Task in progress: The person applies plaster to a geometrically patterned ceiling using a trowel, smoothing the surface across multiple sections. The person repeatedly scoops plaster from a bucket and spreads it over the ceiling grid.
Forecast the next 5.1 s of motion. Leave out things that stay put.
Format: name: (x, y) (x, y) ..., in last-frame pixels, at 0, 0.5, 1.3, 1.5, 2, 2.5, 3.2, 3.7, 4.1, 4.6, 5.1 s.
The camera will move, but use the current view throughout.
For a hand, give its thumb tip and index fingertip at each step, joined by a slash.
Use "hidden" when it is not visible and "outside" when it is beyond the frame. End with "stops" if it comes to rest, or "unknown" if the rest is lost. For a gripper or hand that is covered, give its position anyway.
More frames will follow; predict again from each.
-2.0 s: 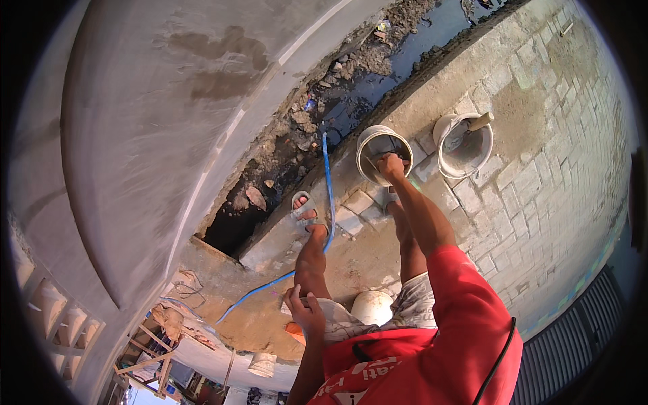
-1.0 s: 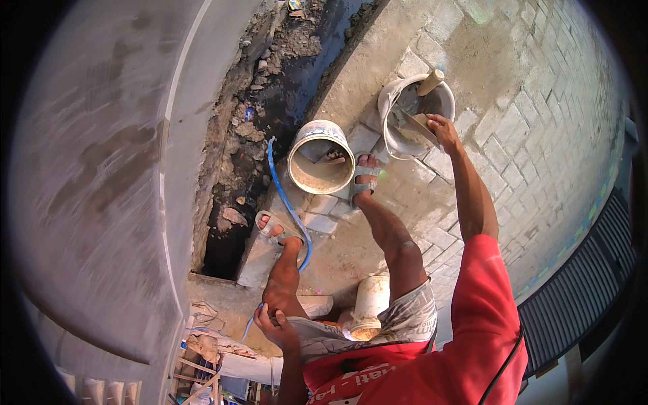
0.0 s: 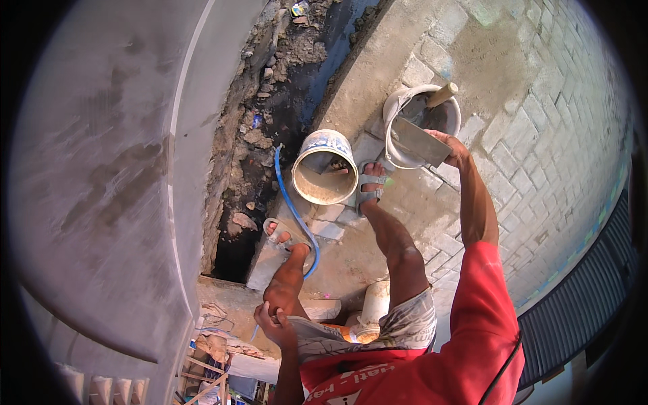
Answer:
flat rectangular plastering trowel: (421, 143) (462, 215) hidden hidden hidden hidden hidden hidden hidden hidden hidden
left hand: (278, 309)/(267, 302) (276, 298)/(263, 290) (231, 313)/(227, 308) (238, 324)/(237, 319) (207, 331)/(206, 325) (213, 338)/(214, 331) (200, 329)/(200, 323) (210, 331)/(211, 326) stops
right hand: (433, 135)/(425, 132) (473, 197)/(457, 189) unknown

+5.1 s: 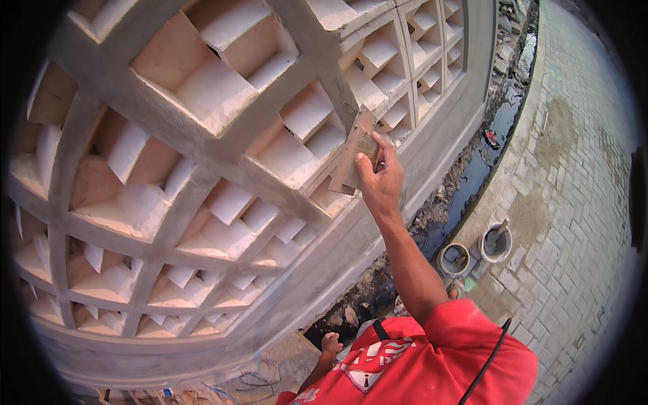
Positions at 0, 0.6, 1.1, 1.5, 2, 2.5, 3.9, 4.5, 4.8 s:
flat rectangular plastering trowel: (354, 153) (336, 150) (329, 135) (334, 134) (332, 115) (359, 108) (355, 109) (358, 119) (362, 103)
left hand: (338, 334)/(336, 333) (338, 330)/(336, 330) (340, 329)/(338, 329) (340, 334)/(339, 334) (341, 326)/(338, 326) (350, 330)/(347, 330) (357, 328)/(354, 328) (358, 332)/(358, 333) (356, 333)/(357, 335)
right hand: (361, 159)/(369, 140) (349, 152)/(357, 131) (337, 135)/(353, 105) (339, 137)/(350, 109) (341, 125)/(345, 93) (374, 125)/(358, 89) (366, 124)/(350, 93) (371, 130)/(354, 100) (376, 119)/(356, 85)

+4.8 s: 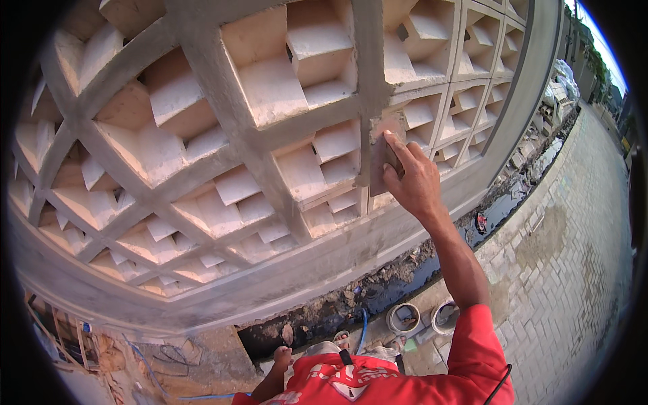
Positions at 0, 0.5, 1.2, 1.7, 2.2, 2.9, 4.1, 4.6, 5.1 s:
flat rectangular plastering trowel: (386, 153) (387, 171) (381, 131) (397, 152) (388, 168) (373, 212) (377, 202) (415, 171) (398, 179)
right hand: (392, 171)/(388, 135) (393, 182)/(389, 150) (389, 148)/(384, 112) (405, 167)/(401, 130) (393, 175)/(389, 142) (377, 221)/(373, 198) (382, 213)/(376, 189) (430, 174)/(412, 152) (411, 179)/(394, 157)

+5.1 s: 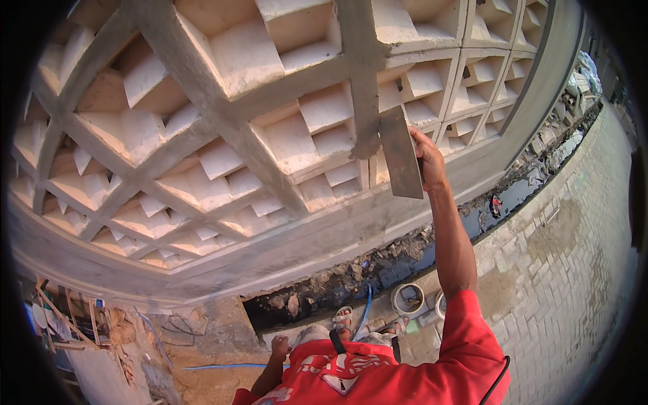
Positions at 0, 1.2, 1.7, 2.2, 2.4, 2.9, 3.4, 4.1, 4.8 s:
flat rectangular plastering trowel: (401, 153) (356, 159) (376, 170) (379, 174) (377, 138) (374, 137) (371, 132) (375, 159) (372, 107)
right hand: (415, 154)/(397, 128) (363, 175)/(366, 140) (377, 184)/(381, 152) (384, 182)/(381, 154) (383, 157)/(380, 124) (380, 157)/(376, 125) (376, 154)/(374, 123) (381, 171)/(376, 142) (382, 130)/(377, 94)

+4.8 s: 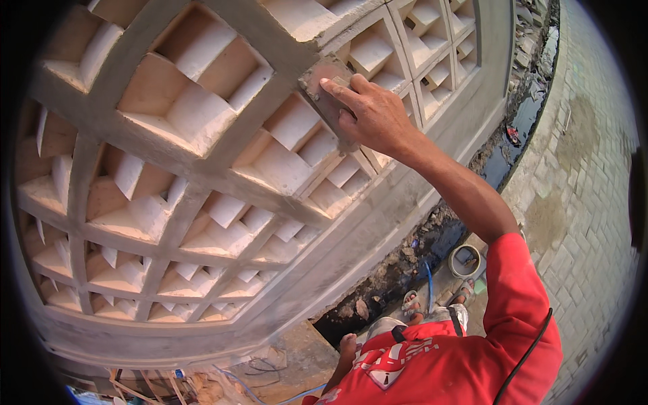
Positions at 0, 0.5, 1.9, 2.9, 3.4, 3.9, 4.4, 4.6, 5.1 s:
flat rectangular plastering trowel: (334, 101) (335, 83) (366, 151) (357, 184) (377, 151) (372, 164) (382, 195) (394, 221) (409, 220)
left hand: (356, 335)/(354, 334) (360, 332)/(358, 331) (362, 328)/(361, 328) (351, 333)/(351, 333) (362, 317)/(362, 317) (362, 330)/(363, 330) (337, 320)/(337, 320) (336, 338)/(337, 338) (342, 306)/(342, 304)
right hand: (354, 117)/(331, 87) (354, 100)/(329, 70) (376, 162)/(363, 139) (365, 184)/(362, 158) (378, 142)/(369, 126) (375, 152)/(366, 138) (394, 191)/(384, 172) (405, 218)/(395, 205) (416, 219)/(412, 195)

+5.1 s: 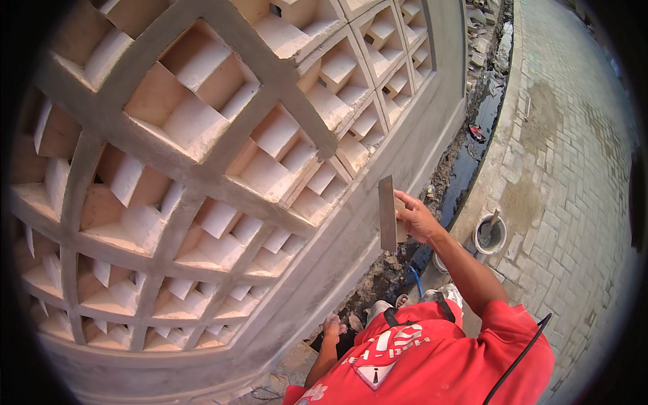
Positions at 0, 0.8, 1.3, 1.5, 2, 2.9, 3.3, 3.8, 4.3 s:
flat rectangular plastering trowel: (390, 215) (336, 181) (347, 181) (332, 155) (330, 151) (337, 146) (344, 145) (328, 125) (322, 114)
left hand: (337, 317)/(336, 316) (353, 367)/(352, 365) (346, 342)/(345, 340) (349, 348)/(349, 347) (353, 346)/(354, 344) (355, 346)/(355, 347) (355, 347)/(355, 347) (354, 346)/(355, 344) (359, 346)/(360, 347)
right hand: (396, 211)/(388, 192) (349, 189)/(338, 167) (356, 186)/(344, 166) (347, 170)/(332, 150) (346, 162)/(328, 143) (346, 158)/(333, 137) (354, 155)/(339, 134) (342, 141)/(324, 116) (335, 127)/(316, 102)

